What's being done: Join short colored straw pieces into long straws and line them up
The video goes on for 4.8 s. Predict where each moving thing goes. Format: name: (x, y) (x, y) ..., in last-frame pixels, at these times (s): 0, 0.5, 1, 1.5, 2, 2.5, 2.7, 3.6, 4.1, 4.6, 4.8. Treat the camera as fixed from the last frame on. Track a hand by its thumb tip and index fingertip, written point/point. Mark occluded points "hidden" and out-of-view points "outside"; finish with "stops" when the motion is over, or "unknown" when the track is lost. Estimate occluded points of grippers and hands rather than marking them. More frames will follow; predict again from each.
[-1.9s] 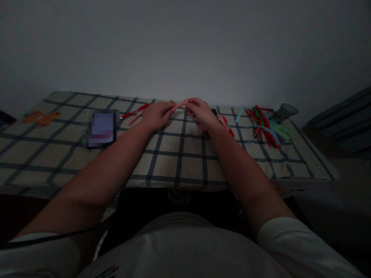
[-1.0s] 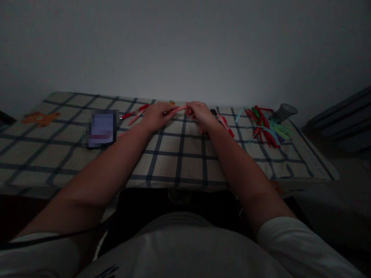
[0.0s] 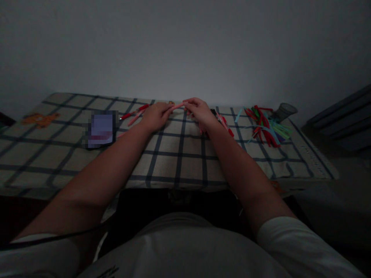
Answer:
pink pen: (179, 105) (178, 107) (177, 109) (175, 114) (176, 118) (177, 120) (176, 120) (177, 121) (177, 122) (176, 120) (173, 115)
left hand: (174, 110)/(177, 108) (174, 111)/(178, 110) (174, 113)/(177, 111) (180, 109)/(179, 119) (181, 115)/(178, 121) (183, 120)/(177, 121) (182, 117)/(178, 120) (181, 116)/(179, 119) (182, 120)/(179, 120) (182, 121)/(176, 122) (181, 117)/(178, 117)
right hand: (179, 101)/(183, 104) (180, 101)/(185, 106) (178, 100)/(187, 108) (176, 95)/(177, 101) (176, 96)/(176, 104) (173, 99)/(180, 108) (175, 97)/(179, 107) (174, 96)/(174, 106) (172, 97)/(174, 108) (172, 100)/(175, 109) (170, 108)/(173, 114)

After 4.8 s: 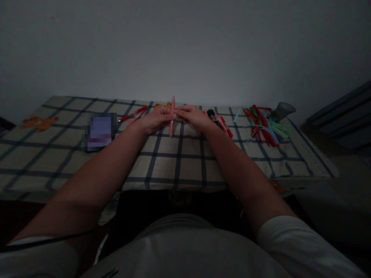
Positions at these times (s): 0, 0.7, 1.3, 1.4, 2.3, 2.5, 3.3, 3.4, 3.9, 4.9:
pink pen: (172, 117) (174, 118) (182, 111) (183, 111) (181, 113) stops
left hand: (180, 119)/(177, 118) (184, 120)/(174, 120) (180, 130)/(187, 117) (179, 132)/(188, 117) stops
right hand: (168, 110)/(172, 115) (169, 109)/(175, 116) (176, 97)/(182, 107) (176, 97)/(183, 107) (176, 101)/(182, 110) (176, 101)/(183, 109) (175, 101)/(182, 111) (175, 101)/(182, 111) (176, 101)/(183, 110) (177, 100)/(182, 105)

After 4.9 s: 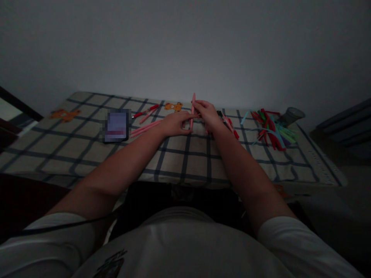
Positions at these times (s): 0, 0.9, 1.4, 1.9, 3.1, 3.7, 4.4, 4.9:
pink pen: (192, 113) (214, 117) (215, 121) (216, 120) (216, 120) (216, 120) hidden hidden
pink pen with removable barrel: (146, 127) (146, 127) (146, 127) (150, 125) (166, 106) (180, 115) (182, 112) (184, 112)
left hand: (189, 131)/(197, 117) (174, 113)/(175, 107) (161, 115)/(159, 115) (159, 121)/(155, 120) (173, 105)/(172, 105) (184, 116)/(182, 114) stops
right hand: (187, 99)/(191, 105) (212, 107)/(212, 109) (217, 112)/(217, 112) (213, 109)/(213, 106) (182, 116)/(180, 117) (180, 110)/(181, 117) (184, 103)/(189, 115) (185, 102)/(190, 115)

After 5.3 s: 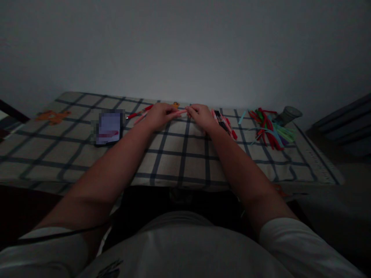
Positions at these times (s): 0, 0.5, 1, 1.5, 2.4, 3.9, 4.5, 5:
right hand: (181, 104)/(187, 116) (182, 107)/(189, 117) (179, 108)/(189, 121) (182, 113)/(189, 118) stops

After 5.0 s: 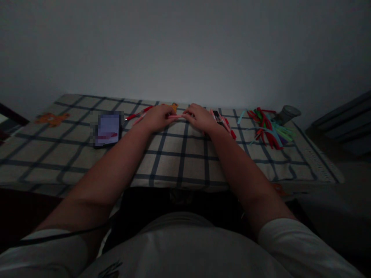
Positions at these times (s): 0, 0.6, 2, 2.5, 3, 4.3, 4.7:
pink pen with removable barrel: (179, 117) (180, 116) (189, 108) (190, 112) (189, 119) stops
thin white pen refill: hidden hidden (177, 111) (174, 111) (178, 118) (179, 121) (180, 121)
left hand: (176, 117)/(173, 118) (175, 118)/(173, 118) (171, 114)/(170, 113) (169, 113)/(168, 114) (172, 118)/(170, 118) (173, 122)/(171, 123) (172, 122)/(170, 123)
right hand: (182, 116)/(183, 117) (185, 118)/(184, 116) (189, 107)/(187, 108) (189, 111)/(190, 113) (191, 118)/(190, 119) (188, 119)/(188, 121) (186, 122)/(187, 123)

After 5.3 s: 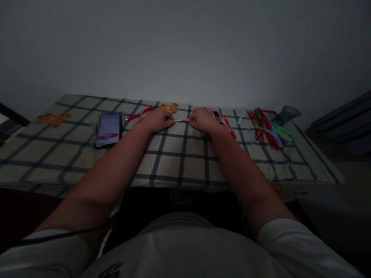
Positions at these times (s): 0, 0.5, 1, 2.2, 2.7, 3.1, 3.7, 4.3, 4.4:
left hand: (173, 122)/(171, 123) (173, 122)/(171, 123) (176, 123)/(173, 123) (171, 120)/(169, 120) (172, 119)/(171, 120) (172, 114)/(172, 115) stops
right hand: (189, 121)/(190, 123) (190, 119)/(190, 121) (183, 119)/(182, 119) (194, 124)/(193, 125) stops

